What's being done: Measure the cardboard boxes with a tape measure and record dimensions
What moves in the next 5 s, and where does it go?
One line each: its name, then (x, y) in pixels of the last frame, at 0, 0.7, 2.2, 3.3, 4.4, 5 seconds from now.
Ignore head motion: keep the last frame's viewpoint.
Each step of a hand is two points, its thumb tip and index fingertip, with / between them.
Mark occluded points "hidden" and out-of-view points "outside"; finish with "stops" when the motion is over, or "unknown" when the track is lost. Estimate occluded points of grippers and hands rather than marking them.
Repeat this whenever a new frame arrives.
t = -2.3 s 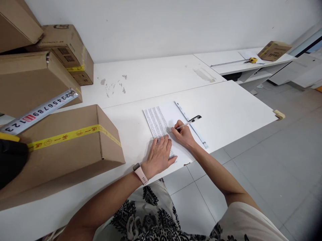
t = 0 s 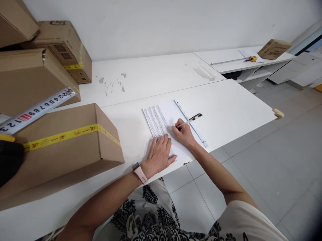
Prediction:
yellow and black tape measure: (8, 158) (8, 158) outside (52, 156) outside outside
cardboard box with yellow tape stripe: (63, 149) (63, 149) (95, 167) (75, 179) (50, 192) (50, 192)
pen with black cap: (189, 121) (172, 135) (106, 173) stops
left hand: (176, 154)/(170, 139) (172, 168)/(173, 151) unknown
right hand: (173, 127)/(177, 129) (174, 126)/(166, 121) (109, 149)/(116, 137) (93, 148)/(85, 140) (95, 145)/(88, 141) unknown

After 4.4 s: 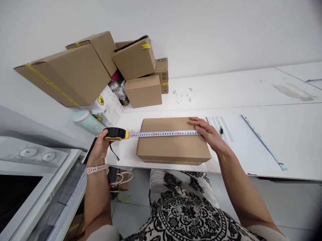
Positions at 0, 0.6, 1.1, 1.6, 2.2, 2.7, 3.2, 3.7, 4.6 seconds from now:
yellow and black tape measure: (116, 134) (127, 175) (184, 194) (194, 197) (195, 199) (194, 200) (126, 179) (128, 152) (181, 173)
cardboard box with yellow tape stripe: (173, 140) (173, 140) (173, 140) (173, 140) (173, 140) (173, 140) (173, 140) (181, 144) (173, 128)
left hand: (107, 129)/(111, 131) (123, 181)/(130, 156) (183, 208)/(190, 167) (200, 211)/(193, 171) (203, 219)/(193, 175) (204, 217)/(194, 176) (122, 193)/(120, 163) (120, 158)/(124, 138) (187, 176)/(184, 155)
right hand: (194, 125)/(188, 123) (223, 122)/(213, 120) (179, 111)/(176, 114) (178, 114)/(184, 119) (177, 115)/(183, 119) (176, 116)/(183, 120) (211, 138)/(207, 138) (217, 144)/(218, 125) (186, 103)/(180, 104)

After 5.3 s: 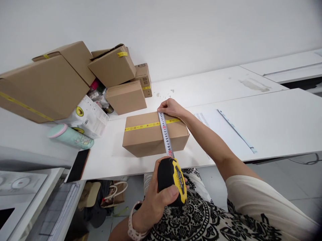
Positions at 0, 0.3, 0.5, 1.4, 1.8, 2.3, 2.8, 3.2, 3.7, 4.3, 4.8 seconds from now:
yellow and black tape measure: (172, 181) (172, 181) (172, 182) (143, 127) (137, 128) stops
pen with black cap: hidden hidden hidden (203, 137) (225, 122) (229, 133) (235, 129) (236, 128) (232, 129) stops
left hand: (175, 186)/(173, 161) (176, 188)/(173, 162) (175, 187)/(173, 162) (152, 132)/(146, 115) (199, 159)/(204, 142) (225, 156)/(216, 141) stops
right hand: (158, 111)/(159, 113) (158, 111)/(159, 113) (158, 111)/(159, 113) (205, 126)/(209, 128) (219, 121)/(212, 117) (218, 127)/(215, 127) (216, 127)/(221, 129) (215, 129)/(220, 131) (215, 131)/(220, 134) stops

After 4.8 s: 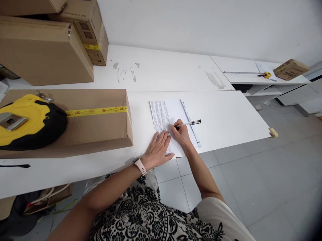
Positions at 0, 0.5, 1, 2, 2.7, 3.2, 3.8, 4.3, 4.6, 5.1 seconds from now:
pen with black cap: (187, 124) (187, 123) (188, 123) (188, 123) (188, 123) (189, 123) (189, 123) (188, 122) (192, 127) (135, 173)
right hand: (171, 126)/(175, 128) (172, 126)/(176, 129) (172, 126)/(176, 128) (172, 126)/(176, 128) (172, 126)/(176, 128) (173, 126)/(176, 128) (173, 126)/(177, 128) (173, 126)/(177, 128) (175, 122)/(177, 124) (171, 122)/(172, 112)

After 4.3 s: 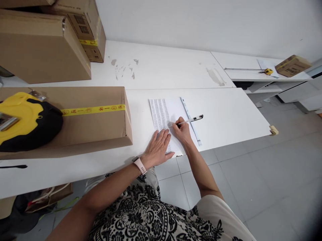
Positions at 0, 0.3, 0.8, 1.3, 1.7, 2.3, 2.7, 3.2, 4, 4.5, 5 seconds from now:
yellow and black tape measure: (25, 122) (25, 122) (25, 122) outside outside (29, 158) outside outside outside outside outside
cardboard box with yellow tape stripe: (67, 122) (67, 122) (67, 122) (70, 130) (65, 147) (85, 146) stops
pen with black cap: (190, 120) (194, 126) (133, 177) stops
left hand: (175, 152)/(170, 134) (175, 151)/(171, 135) (54, 156)/outside unknown
right hand: (173, 125)/(177, 126) (176, 121)/(178, 122) (171, 121)/(172, 110) (126, 150)/(137, 126) (126, 143)/(130, 125) (75, 148)/(87, 157) (138, 115)/(141, 128) (128, 118)/(134, 127) (127, 120)/(129, 116) (127, 120)/(129, 117) (127, 75)/(116, 60)

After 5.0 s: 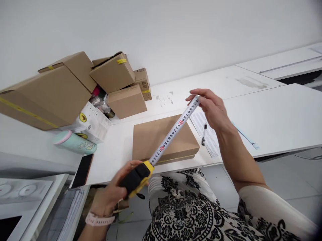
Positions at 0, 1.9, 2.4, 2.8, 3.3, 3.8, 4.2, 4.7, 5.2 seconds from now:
yellow and black tape measure: (136, 178) (118, 196) (117, 166) (139, 172) (169, 179) (170, 190) (172, 191) (172, 182) (150, 122)
cardboard box with yellow tape stripe: (164, 141) (164, 141) (168, 145) (160, 129) stops
left hand: (126, 189)/(141, 164) (122, 197)/(126, 168) (114, 177)/(113, 152) unknown
right hand: (196, 98)/(187, 94) (203, 132)/(196, 132) (197, 136)/(199, 123) (184, 111)/(183, 108) (176, 104)/(171, 105) (169, 108)/(171, 110) (169, 108)/(171, 111) (175, 129)/(173, 134) (202, 126)/(207, 127)

